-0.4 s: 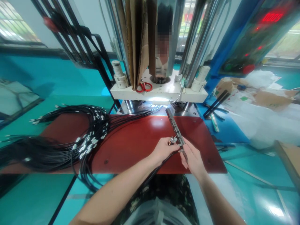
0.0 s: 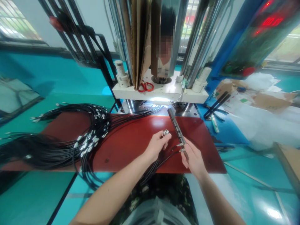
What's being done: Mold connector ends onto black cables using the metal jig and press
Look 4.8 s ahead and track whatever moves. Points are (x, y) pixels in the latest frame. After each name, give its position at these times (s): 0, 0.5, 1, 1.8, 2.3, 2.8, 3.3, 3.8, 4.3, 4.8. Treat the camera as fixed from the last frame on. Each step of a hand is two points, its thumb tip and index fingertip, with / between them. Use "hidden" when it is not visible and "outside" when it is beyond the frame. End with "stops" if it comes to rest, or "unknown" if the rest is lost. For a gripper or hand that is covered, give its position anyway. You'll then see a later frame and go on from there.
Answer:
metal jig bar: (179, 133) (175, 132) (174, 131) (169, 134) (169, 134) (169, 135) (167, 135) (171, 136) (168, 134) (171, 135)
left hand: (174, 136)/(170, 139) (179, 141)/(173, 145) (168, 138)/(167, 141) (171, 139)/(166, 144) (168, 139)/(167, 141) (171, 142)/(167, 143) (168, 138)/(165, 139) (169, 137)/(163, 141) (167, 136)/(161, 140) (165, 131)/(159, 136)
right hand: (185, 143)/(181, 136) (183, 143)/(179, 137) (183, 143)/(178, 137) (179, 145)/(174, 140) (180, 145)/(175, 140) (179, 145)/(175, 140) (178, 146)/(174, 140) (180, 146)/(176, 140) (178, 147)/(174, 140) (180, 145)/(177, 139)

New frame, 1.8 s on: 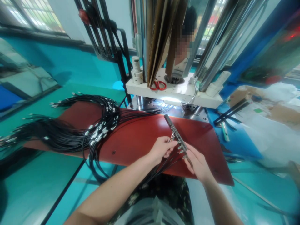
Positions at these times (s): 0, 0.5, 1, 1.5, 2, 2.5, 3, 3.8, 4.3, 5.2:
metal jig bar: (177, 136) (176, 137) (177, 137) (177, 137) (181, 138) (178, 137) (182, 137) (181, 138) (177, 140) (174, 157)
bunch of black cables with connectors: (165, 162) (164, 163) (166, 163) (165, 162) (167, 161) (166, 160) (167, 159) (166, 159) (164, 161) (156, 164)
left hand: (179, 141)/(172, 146) (176, 141)/(173, 142) (177, 144)/(174, 145) (176, 140)/(172, 141) (176, 139)/(170, 142) (175, 138)/(168, 141) (173, 132)/(166, 137) (166, 129)/(162, 135) (166, 132)/(162, 136) (149, 139)/(151, 140)
right hand: (186, 149)/(181, 142) (187, 149)/(182, 143) (186, 149)/(181, 143) (184, 150)/(180, 143) (187, 149)/(183, 143) (185, 151)/(180, 143) (187, 148)/(184, 143) (186, 149)/(183, 142) (181, 152)/(178, 144) (175, 113)/(173, 114)

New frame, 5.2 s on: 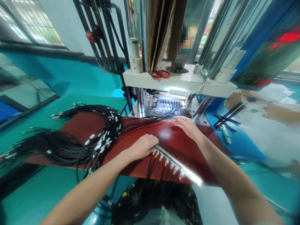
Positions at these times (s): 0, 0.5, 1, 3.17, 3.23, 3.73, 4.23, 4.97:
metal jig bar: (177, 164) (170, 172) (192, 151) (189, 149) stops
metal jig bar: (168, 100) (168, 100) (168, 100) (174, 102) (173, 102) (185, 124) (205, 126) (196, 137)
bunch of black cables with connectors: (160, 173) (153, 178) (175, 166) (180, 161) stops
bunch of black cables with connectors: (151, 119) (151, 119) (151, 119) (171, 121) (174, 122) (184, 142) (192, 171) (183, 133)
left hand: (153, 146)/(155, 148) (147, 147)/(149, 150) (171, 139)/(173, 140) (172, 128)/(170, 126) (176, 128)/(175, 129) (195, 143)/(193, 149) (206, 173)/(200, 182) (187, 133)/(189, 132)
right hand: (177, 119)/(174, 120) (190, 171)/(193, 180) (221, 167)/(215, 163) (184, 90)/(182, 91) (185, 93)/(183, 95) (203, 117)/(202, 119) (225, 131)/(223, 133) (208, 144)/(205, 143)

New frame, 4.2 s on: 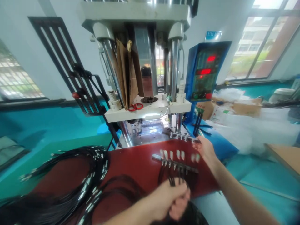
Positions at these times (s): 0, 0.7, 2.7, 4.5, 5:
metal jig bar: (183, 137) (180, 149) (176, 147) stops
bunch of black cables with connectors: (172, 174) (172, 174) (172, 174) (152, 147) (153, 148)
bunch of black cables with connectors: (176, 182) (168, 150) outside hidden hidden
left hand: (184, 178)/(183, 191) (171, 148)/(173, 146) outside (155, 136)/(157, 139) (155, 137)/(157, 140)
right hand: (197, 137)/(197, 139) (189, 152)/(187, 152) (208, 166)/(198, 164) unknown

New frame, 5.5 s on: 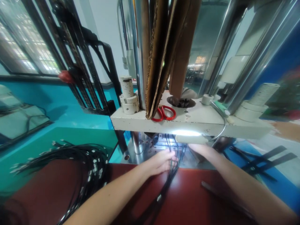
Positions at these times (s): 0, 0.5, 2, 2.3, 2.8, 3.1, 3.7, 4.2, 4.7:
left hand: (175, 152)/(175, 154) (169, 143)/(167, 140) (179, 132)/(181, 131) (178, 133)/(178, 135) unknown
right hand: (186, 139)/(184, 137) (188, 143)/(184, 143) (183, 138)/(179, 139) (181, 138)/(179, 140) (179, 139)/(177, 139) (181, 140)/(178, 140) (185, 140)/(182, 146) (184, 143)/(180, 146) (186, 137)/(184, 142)

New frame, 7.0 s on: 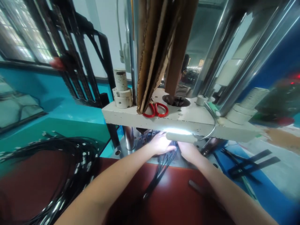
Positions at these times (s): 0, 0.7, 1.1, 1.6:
left hand: (177, 148)/(177, 138) (177, 145)/(176, 135) (165, 140)/(170, 137) (168, 138)/(172, 133)

